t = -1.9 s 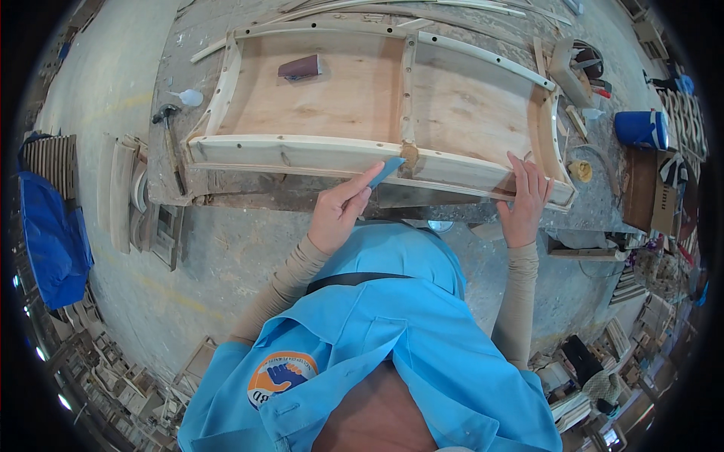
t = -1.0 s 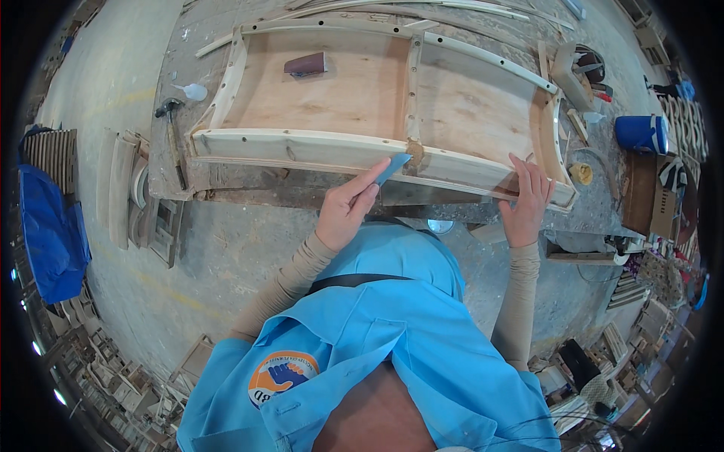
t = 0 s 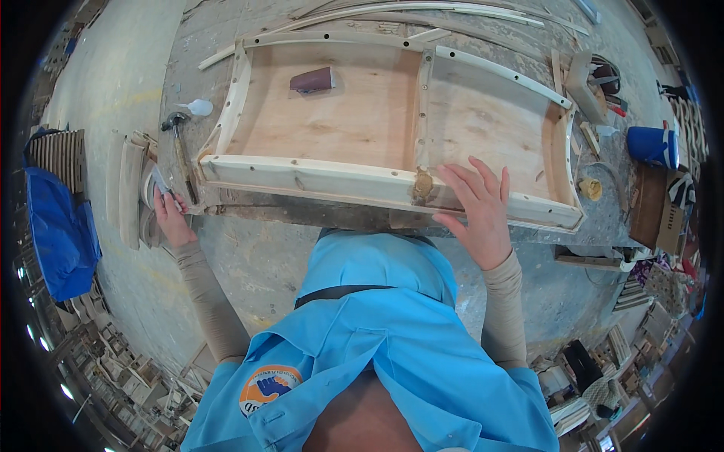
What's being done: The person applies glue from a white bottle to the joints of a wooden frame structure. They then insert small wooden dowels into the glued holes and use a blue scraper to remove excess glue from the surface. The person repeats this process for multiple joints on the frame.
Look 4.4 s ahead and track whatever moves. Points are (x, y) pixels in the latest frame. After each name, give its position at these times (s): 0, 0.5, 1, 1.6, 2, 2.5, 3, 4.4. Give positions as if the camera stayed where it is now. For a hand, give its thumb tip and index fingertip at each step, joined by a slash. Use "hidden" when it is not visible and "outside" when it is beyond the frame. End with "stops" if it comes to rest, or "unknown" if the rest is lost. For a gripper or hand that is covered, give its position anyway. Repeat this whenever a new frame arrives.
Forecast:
curved wooden frame: (396, 122) (396, 122) (430, 140) (430, 124) (429, 119) (402, 116) stops
white glue bottle: (199, 107) (199, 107) (199, 107) (199, 107) (199, 107) (199, 107) (199, 107) (216, 98)
blue scraper blade: (163, 188) (196, 185) stops
left hand: (166, 192)/(160, 180) (178, 100)/(169, 78) (365, 57)/(373, 38) (364, 47)/(368, 27) (372, 48)/(374, 23) (271, 23)/outside (243, 50)/(262, 21) (217, 108)/(204, 98)
right hand: (442, 216)/(446, 169) (471, 209)/(468, 191) (441, 223)/(418, 209) (421, 193)/(398, 185) (417, 199)/(405, 185) (420, 204)/(404, 194) (406, 209)/(391, 200) (556, 160)/(558, 152)

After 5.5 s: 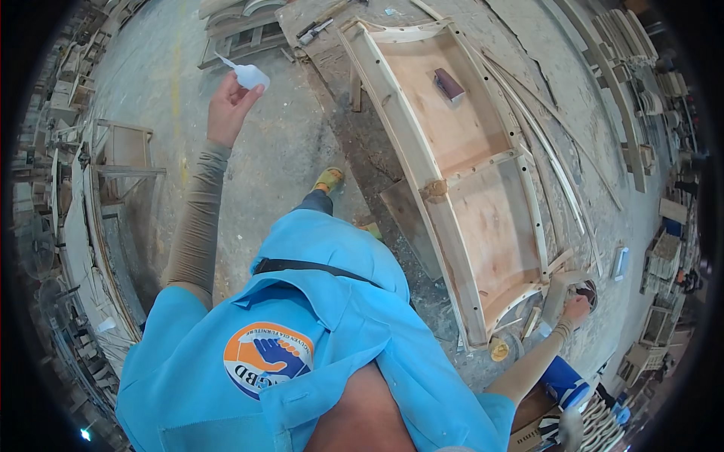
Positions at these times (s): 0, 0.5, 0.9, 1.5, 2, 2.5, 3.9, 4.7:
white glue bottle: (250, 77) (292, 73) (295, 87) (292, 94) (299, 99) (298, 98) (350, 125) (349, 126)
left hand: (259, 86)/(253, 71) (294, 83)/(295, 68) (292, 101)/(300, 84) (289, 110)/(299, 91) (294, 115)/(304, 96) (294, 113)/(306, 96) (353, 129)/(358, 118) (355, 128)/(357, 116)
right hand: (574, 296)/(576, 298) (484, 234)/(484, 233) (414, 172)/(416, 172) (414, 167)/(416, 168) (404, 181)/(419, 165) (396, 174)/(414, 146) (424, 251)/(457, 248) (425, 243)/(464, 233)

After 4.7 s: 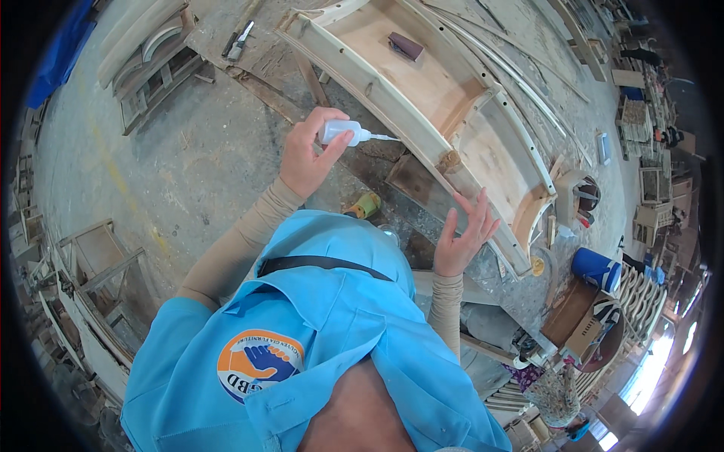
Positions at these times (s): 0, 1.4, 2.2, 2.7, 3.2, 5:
white glue bottle: (343, 133) (230, 70) (265, 21) stops
left hand: (349, 133)/(343, 119) (240, 75)/(228, 69) (268, 28)/(261, 7) (268, 31)/(265, 10) (238, 25)/(229, 6) (445, 60)/(468, 62)
right hand: (452, 211)/(485, 190) (440, 195)/(457, 168) (361, 234)/(365, 216) (358, 230)/(362, 211) (409, 231)/(418, 216) (491, 227)/(479, 219)

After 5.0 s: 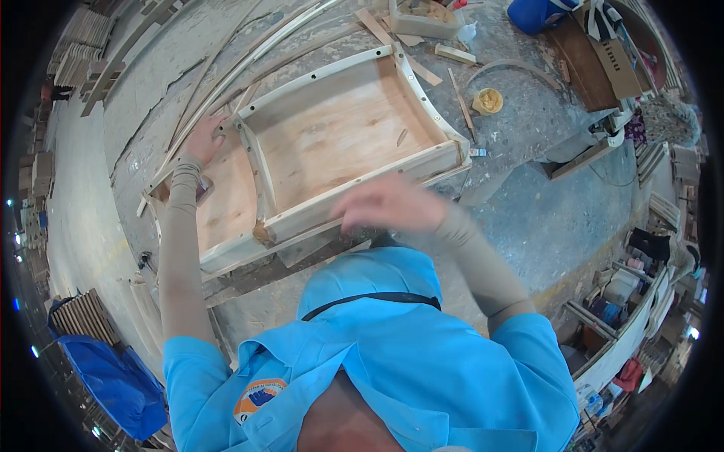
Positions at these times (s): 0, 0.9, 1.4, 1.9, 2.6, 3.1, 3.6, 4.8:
white glue bottle: (165, 278) (165, 278) (165, 278) (164, 255) (165, 322) (166, 300) (242, 253) (377, 192)
left hand: (220, 139)/(225, 114) (171, 328)/(157, 318) (181, 294)/(171, 290) (169, 250)/(158, 246) (160, 309)/(152, 304) (161, 287)/(149, 274) (250, 242)/(228, 209) (369, 190)/(361, 171)
right hand: (351, 209)/(344, 210) (440, 6)/(435, 5) (458, 29)/(457, 24) (466, 195)/(467, 191) (447, 163)/(452, 165) (439, 193)/(446, 163) (441, 195)/(444, 164) (420, 225)/(416, 214)

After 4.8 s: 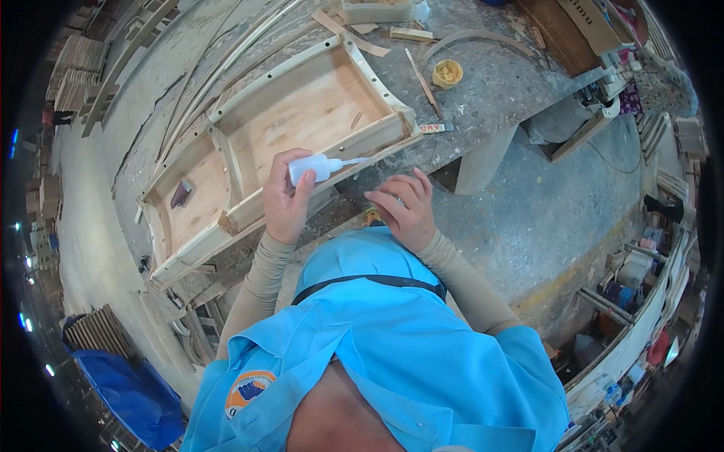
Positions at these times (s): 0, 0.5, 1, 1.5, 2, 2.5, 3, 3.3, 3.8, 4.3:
white glue bottle: (312, 169) (332, 161) (323, 161) (210, 200) (128, 291) (157, 277) (157, 271) (151, 270) (137, 282) (178, 268)
left hand: (312, 170)/(306, 154) (335, 160)/(327, 146) (326, 160)/(318, 147) (190, 206)/(203, 195) (132, 290)/(128, 293) (161, 276)/(148, 277) (160, 270)/(151, 267) (152, 270)/(145, 267) (135, 280)/(129, 276) (172, 275)/(163, 264)
right hand: (382, 206)/(372, 193) (383, 202)/(380, 197) (382, 201)/(376, 196) (350, 222)/(344, 218) (289, 253)/(281, 250) (270, 259)/(254, 230) (273, 261)/(252, 225) (278, 258)/(256, 224) (298, 246)/(286, 207) (312, 236)/(295, 196)

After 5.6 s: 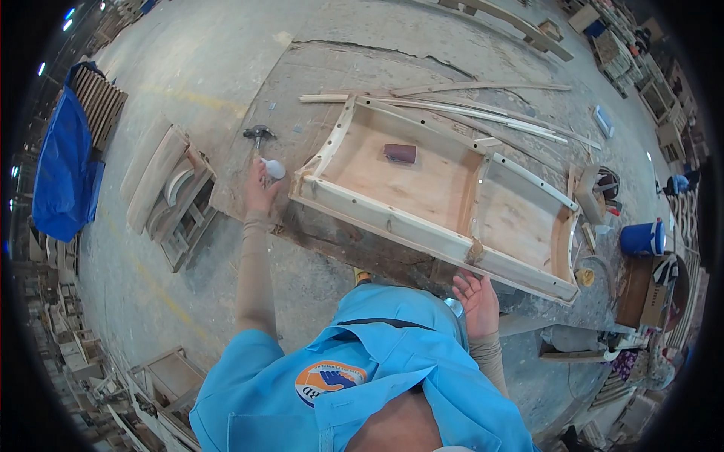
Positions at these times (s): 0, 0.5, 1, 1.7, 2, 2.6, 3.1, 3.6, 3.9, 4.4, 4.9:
curved wooden frame: (450, 201) (450, 201) (457, 206) (508, 164) (488, 126) (482, 169) (457, 205) (458, 208) (453, 205) (448, 202) (485, 205)
left hand: (272, 182)/(256, 161) (323, 95)/(326, 84) (445, 150)/(457, 136) (463, 58)/(458, 37) (425, 28)/(399, 4) (415, 178)/(422, 178) (459, 269)/(465, 260) (469, 275)/(472, 266) (437, 284)/(442, 271) (415, 274)/(423, 253) (421, 249)/(435, 232)
right hand: (488, 275)/(471, 266) (489, 267)/(467, 259) (481, 265)/(462, 256) (538, 235)/(524, 221) (586, 136)/(569, 129) (519, 82)/(513, 79) (486, 124)/(470, 105) (476, 134)/(467, 124) (466, 133)/(461, 120) (470, 146)/(465, 125) (582, 221)/(579, 210)

